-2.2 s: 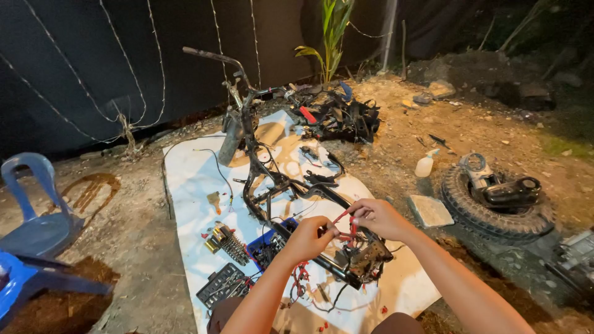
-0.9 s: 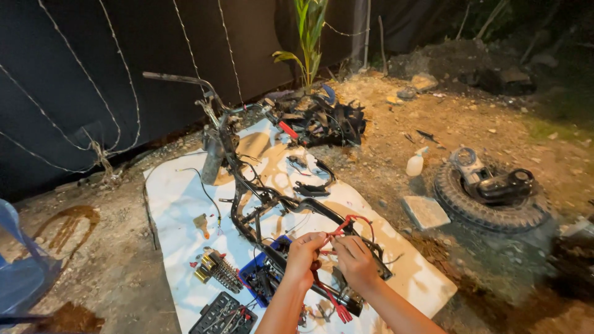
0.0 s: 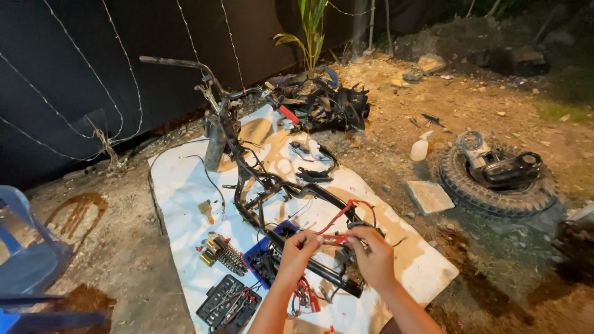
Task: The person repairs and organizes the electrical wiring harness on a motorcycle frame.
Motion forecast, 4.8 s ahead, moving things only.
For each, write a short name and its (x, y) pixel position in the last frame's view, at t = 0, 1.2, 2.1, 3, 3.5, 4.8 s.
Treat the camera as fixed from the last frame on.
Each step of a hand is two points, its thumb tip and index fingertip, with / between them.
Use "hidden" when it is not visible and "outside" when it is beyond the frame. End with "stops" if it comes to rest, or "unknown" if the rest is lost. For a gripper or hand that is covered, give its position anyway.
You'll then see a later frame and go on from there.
red wiring harness: (331, 238) (330, 244) (323, 240) (325, 241) (326, 233) (329, 219)
left hand: (320, 238)/(318, 247) (326, 233)/(329, 246) (309, 226)/(313, 239) (316, 229)/(319, 242) (320, 225)/(323, 236) (319, 211)/(318, 226)
right hand: (353, 237)/(353, 231) (337, 271)/(330, 265) (331, 251)/(328, 245) (333, 243)/(332, 243) (337, 234)/(329, 237) (339, 218)/(337, 218)

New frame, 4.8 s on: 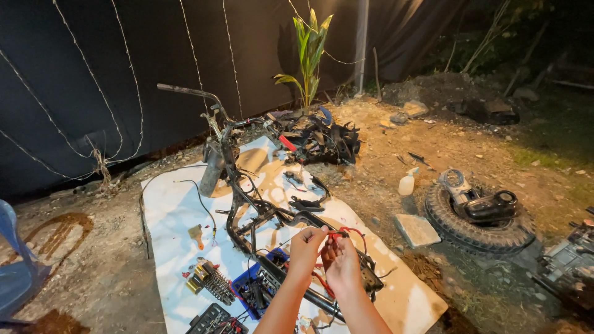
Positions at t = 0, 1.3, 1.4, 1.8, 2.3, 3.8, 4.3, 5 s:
red wiring harness: (332, 238) (334, 235) (334, 235) (332, 238) (331, 237) (337, 245) (337, 252) (331, 244)
left hand: (325, 228)/(323, 242) (326, 227)/(326, 239) (326, 228)/(328, 238) (323, 235)/(326, 237) (323, 232)/(327, 234) (331, 241)/(333, 246) (334, 254)/(337, 254) (327, 246)/(324, 249)
right hand: (341, 239)/(339, 239) (336, 238)/(336, 239) (336, 238)/(335, 238) (339, 244)/(333, 229) (343, 235)/(336, 233) (373, 269)/(369, 264) (341, 246)/(332, 252) (336, 239)/(333, 230)

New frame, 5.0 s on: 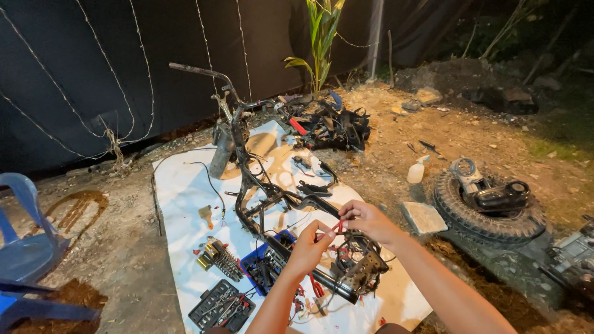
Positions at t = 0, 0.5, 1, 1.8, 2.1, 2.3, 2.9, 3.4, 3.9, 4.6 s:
left hand: (334, 233)/(331, 236) (331, 232)/(323, 237) (330, 228)/(324, 234) (328, 225)/(325, 231) (327, 223)/(324, 228) (326, 223)/(324, 227) (330, 224)/(326, 229) (329, 224)/(326, 229) (329, 226)/(327, 230) (336, 233)/(336, 235)
right hand: (343, 225)/(340, 216) (344, 236)/(346, 228) (348, 257)/(348, 254) (348, 248)/(344, 242) (346, 240)/(342, 236) (345, 240)/(341, 236) (340, 234)/(356, 219) (341, 235)/(346, 227) (341, 236)/(349, 233) (341, 239)/(349, 240)

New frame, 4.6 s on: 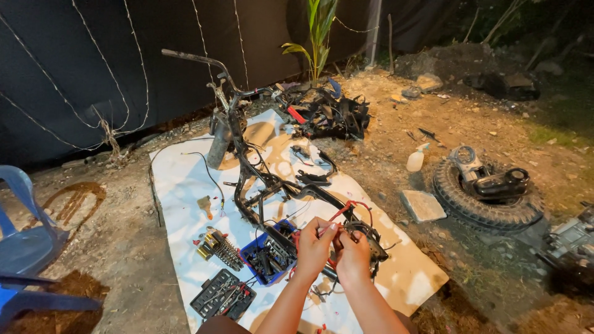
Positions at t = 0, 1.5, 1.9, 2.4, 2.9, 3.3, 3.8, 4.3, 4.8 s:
red wiring harness: (337, 232) (334, 237) (338, 246) (332, 236) (331, 238) (325, 236) (327, 242) stops
left hand: (335, 226)/(334, 228) (323, 228)/(324, 235) (335, 243)/(333, 247) (324, 242)/(325, 241) (326, 241)/(321, 242) (319, 234)/(314, 234) (321, 233)/(320, 233) (327, 235)/(323, 238) (319, 228)/(316, 232)
right hand: (340, 232)/(348, 233) (344, 252)/(343, 249) (343, 228)/(336, 239) (336, 233)/(332, 226) (336, 233)/(333, 225) (334, 240)/(331, 233) (335, 263)/(332, 255) (338, 268)/(332, 262) (334, 258)/(330, 252)

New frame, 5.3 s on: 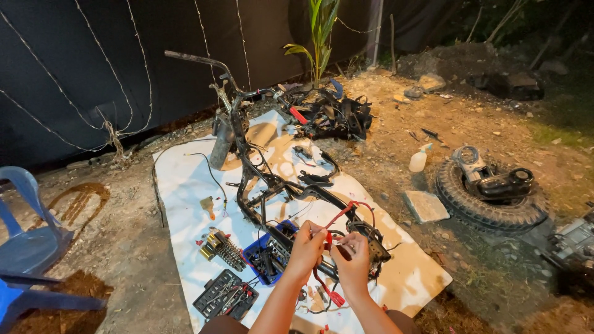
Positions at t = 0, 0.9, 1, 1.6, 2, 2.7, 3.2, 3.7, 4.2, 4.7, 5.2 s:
red wiring harness: (329, 240) (336, 237) (336, 237) (337, 239) (339, 239) (338, 239) (342, 242) (336, 242) (336, 247) (328, 238) (330, 238)
left hand: (324, 230)/(322, 233) (330, 232)/(327, 234) (331, 231)/(328, 233) (332, 233)/(330, 235) (334, 235)/(332, 236) (333, 230)/(332, 238) (335, 239)/(333, 236) (325, 244)/(328, 243) (327, 258)/(326, 242) (308, 251)/(310, 243) (319, 241)/(320, 239)
right hand: (333, 247)/(344, 237) (343, 236)/(342, 236) (345, 236)/(342, 239) (347, 237)/(346, 249) (346, 239)/(358, 243) (343, 245)/(345, 241) (344, 246)/(346, 244) (366, 247)/(361, 243) (345, 245)/(335, 243) (348, 233)/(342, 230) (342, 233)/(339, 229)

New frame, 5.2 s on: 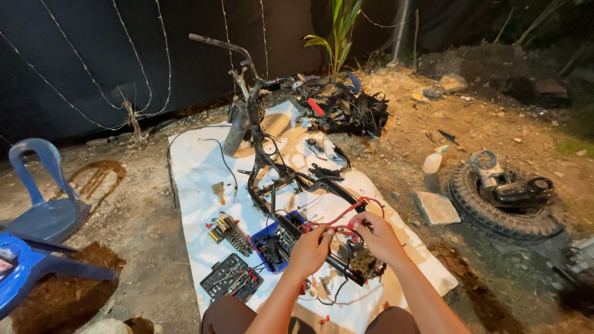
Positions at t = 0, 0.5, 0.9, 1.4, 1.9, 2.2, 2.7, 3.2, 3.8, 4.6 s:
red wiring harness: (343, 230) (343, 230) (340, 230) (337, 234) (340, 236) (341, 235) (331, 237) (333, 238) (338, 240) (341, 233)
left hand: (332, 231)/(332, 230) (337, 232)/(333, 232) (332, 229)/(329, 229) (332, 226)/(332, 228) (335, 233)/(336, 235) (339, 235)/(339, 239) (324, 228)/(326, 231) (328, 229)/(329, 232) (340, 243)/(337, 246) (334, 246)/(327, 241)
right hand: (354, 226)/(352, 222) (351, 225)/(349, 223) (348, 230)/(347, 226) (344, 250)/(340, 243) (345, 261)/(342, 251) (342, 256)/(342, 249) (340, 259)/(336, 245) (338, 269)/(338, 252) (351, 231)/(343, 240) (349, 222)/(347, 219)

